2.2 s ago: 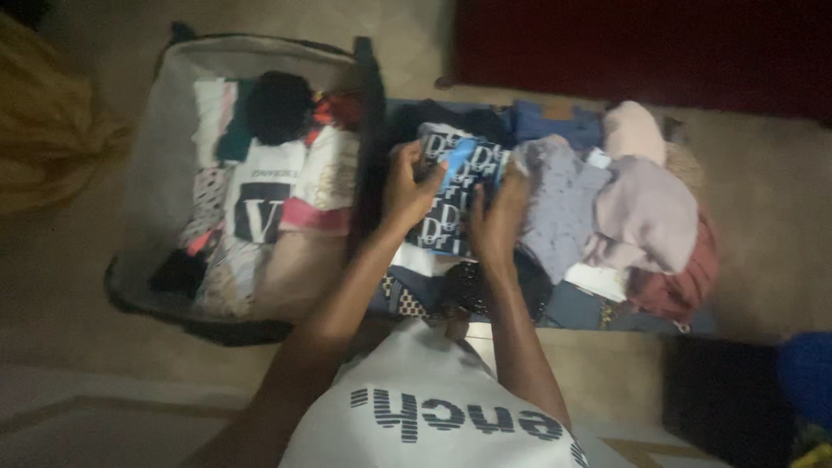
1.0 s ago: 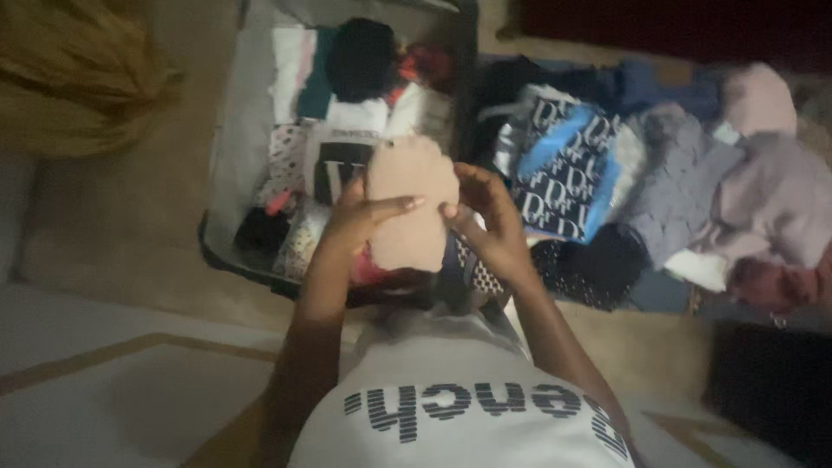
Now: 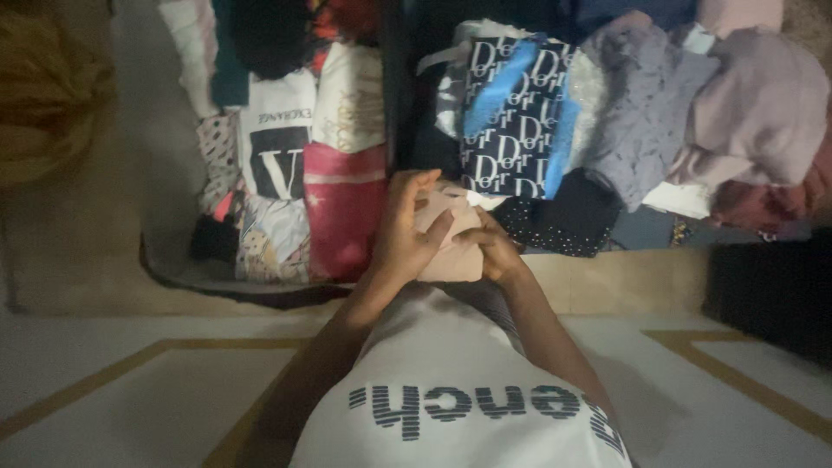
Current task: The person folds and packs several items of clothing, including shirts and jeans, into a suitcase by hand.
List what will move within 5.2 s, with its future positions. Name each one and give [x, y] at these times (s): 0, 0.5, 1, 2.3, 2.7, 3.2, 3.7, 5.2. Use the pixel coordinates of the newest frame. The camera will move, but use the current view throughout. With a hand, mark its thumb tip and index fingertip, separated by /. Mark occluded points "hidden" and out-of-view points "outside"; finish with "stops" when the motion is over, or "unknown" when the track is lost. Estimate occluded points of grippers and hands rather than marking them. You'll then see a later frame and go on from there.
folded beige garment: [449, 234] [473, 264] stops
bright pink garment with pale stripe: [347, 208] [366, 219] [371, 228] [656, 164] [651, 264] stops
white Exchange shirt with black logo: [279, 143] [279, 143] [279, 143] [279, 143] [279, 143] [335, 175] [340, 184] [764, 242]
left hand: [448, 214]/[435, 174] [356, 205]/[317, 180] [372, 226]/[352, 202] [568, 162]/[534, 111] [384, 166]/[359, 153] [337, 186]/[316, 177] [326, 191]/[317, 176] [754, 218]/[758, 169]
right hand: [459, 238]/[456, 207] [479, 249]/[485, 231] [405, 265]/[406, 238] [654, 165]/[715, 128] [433, 208]/[438, 178] [373, 222]/[367, 192] [367, 210]/[377, 178] [768, 205]/[752, 195]

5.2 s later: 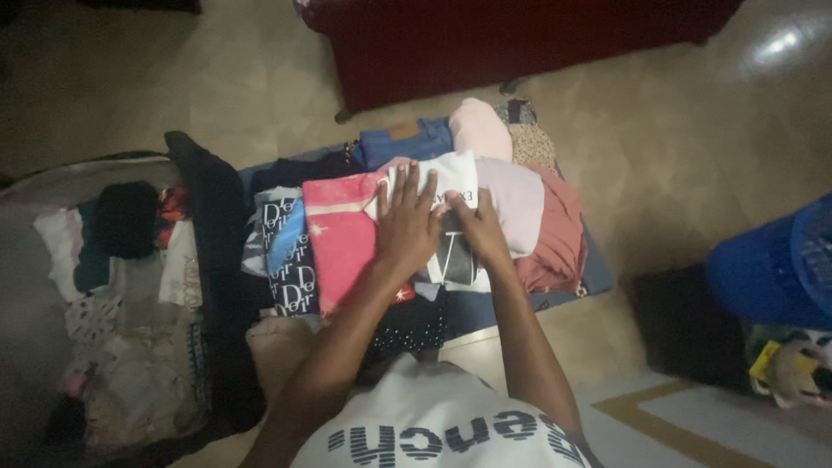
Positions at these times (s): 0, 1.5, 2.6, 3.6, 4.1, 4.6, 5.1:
white Exchange shirt with black logo: [445, 218] [424, 268] stops
folded black garment: [126, 218] [126, 218] [167, 212] [464, 223] [457, 222] [446, 253] [446, 253]
left hand: [442, 205]/[430, 170] [188, 254]/[192, 251] [201, 250]/[195, 256] [467, 228]/[447, 180] [455, 233]/[443, 193] [329, 246]/[327, 215] [168, 294]/[141, 279]
right hand: [452, 194]/[456, 193] [189, 301]/[186, 271] [201, 251]/[225, 218] [476, 206]/[490, 187] [466, 218]/[492, 193] [331, 247]/[333, 217] [174, 337]/[143, 318]

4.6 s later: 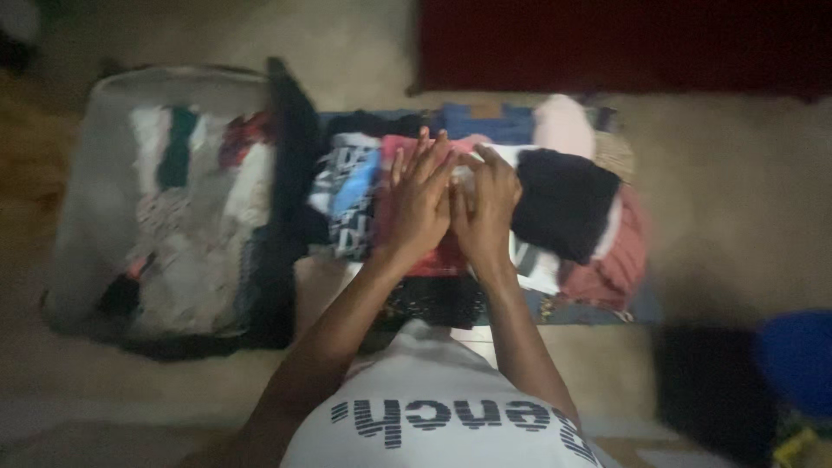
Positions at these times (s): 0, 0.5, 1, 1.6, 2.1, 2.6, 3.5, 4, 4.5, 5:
white shirt with gold lettering: [251, 186] [251, 186] [279, 176] [277, 176] [288, 177] [313, 167] [377, 210] stops
red and black patterned garment: [243, 137] [243, 137] [243, 137] [243, 137] [243, 137] [243, 137] [305, 144] [313, 147] [298, 127] [335, 168]
left hand: [447, 184]/[454, 152] [267, 197]/[247, 176] [299, 201]/[275, 192] [277, 193]/[273, 188] [296, 189]/[286, 182] [300, 177]/[302, 149] [303, 163]/[289, 162] [304, 129]/[302, 127] [289, 128]/[269, 115] [327, 168]/[307, 130]
right hand: [457, 183]/[470, 153] [276, 236]/[256, 209] [274, 232]/[258, 210] [267, 231]/[254, 212] [270, 235]/[260, 207] [343, 200]/[372, 162] [306, 249]/[304, 225] [310, 260]/[306, 236] [303, 259]/[309, 232] [394, 201]/[364, 190]

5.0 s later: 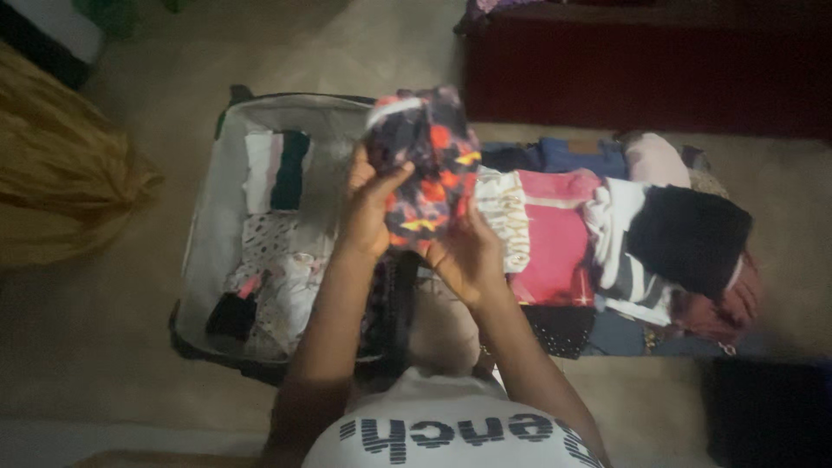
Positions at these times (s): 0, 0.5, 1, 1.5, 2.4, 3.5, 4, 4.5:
red and black patterned garment: [422, 166] [520, 204] [504, 204] [494, 209] stops
light blue acid-wash jeans: [344, 192] [344, 192] [344, 192] [344, 192] [341, 179] [544, 226] [575, 215] [575, 215]
blue and white geometric patterned garment: [381, 306] [381, 306] [381, 306] [381, 306] [381, 306] [381, 306] [360, 304] [340, 303]
left hand: [410, 168]/[389, 132] [495, 209]/[475, 166] [448, 196]/[417, 162] [343, 210]/[326, 199] [341, 183]/[341, 167] [527, 229]/[512, 195] [403, 209]/[390, 188] [348, 270]/[337, 268]
right hand: [474, 200]/[443, 190] [536, 208]/[538, 191] [490, 219]/[548, 190] [349, 268]/[343, 248] [367, 251]/[389, 213] [594, 224]/[627, 203] [411, 225]/[422, 196] [322, 263]/[317, 246]

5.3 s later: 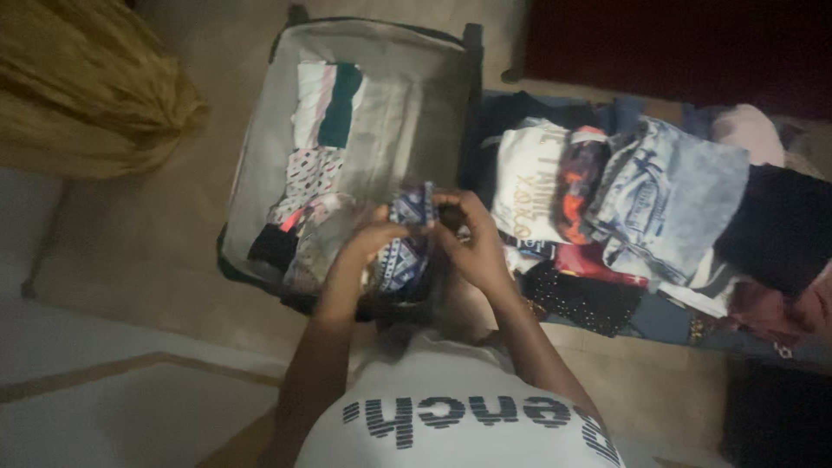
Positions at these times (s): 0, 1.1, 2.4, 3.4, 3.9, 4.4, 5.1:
blue and white geometric patterned garment: [407, 241] [596, 178] [581, 193] stops
cream pastel printed garment: [325, 244] [325, 244] [349, 247] [400, 223] [601, 182] [633, 199] [707, 229]
left hand: [413, 229]/[408, 215] [579, 133]/[547, 98] [338, 261]/[319, 222] [363, 229]/[348, 184] [591, 175]/[593, 142] [672, 166]/[646, 134] [465, 153]/[436, 125]
right hand: [433, 226]/[439, 201] [635, 191]/[683, 157] [354, 242]/[349, 217] [392, 236]/[384, 193] [668, 203]/[697, 163] [722, 234]/[788, 212] [479, 197]/[503, 151]

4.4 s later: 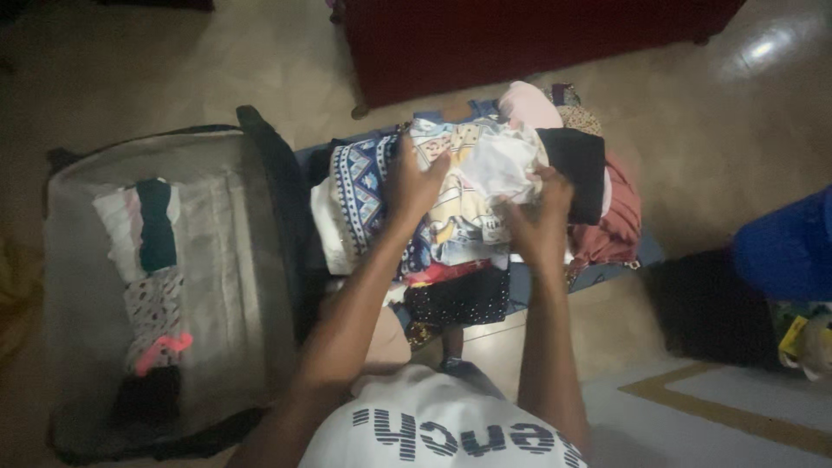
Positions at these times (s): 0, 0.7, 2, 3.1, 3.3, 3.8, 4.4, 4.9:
cream pastel printed garment: [477, 185] [548, 188] stops
small black garment: [147, 395] [147, 395] [146, 383] [206, 286] [299, 249] [550, 199] [589, 194] [544, 218]
polka dot garment with pink trim: [156, 319] [156, 319] [147, 314] [245, 260] [332, 226] [550, 190] [529, 186] [529, 186]
left hand: [448, 158]/[421, 137] [246, 213]/[208, 197] [171, 357]/[151, 354] [213, 264]/[169, 254] [295, 234]/[271, 208] [544, 182]/[511, 151] [544, 183]/[505, 133] [283, 204]/[253, 188]
right hand: [505, 201]/[540, 166] [268, 251]/[265, 204] [127, 309]/[118, 312] [248, 256]/[228, 252] [335, 253]/[331, 224] [571, 195]/[585, 159] [578, 169]/[619, 141] [295, 227]/[293, 184]

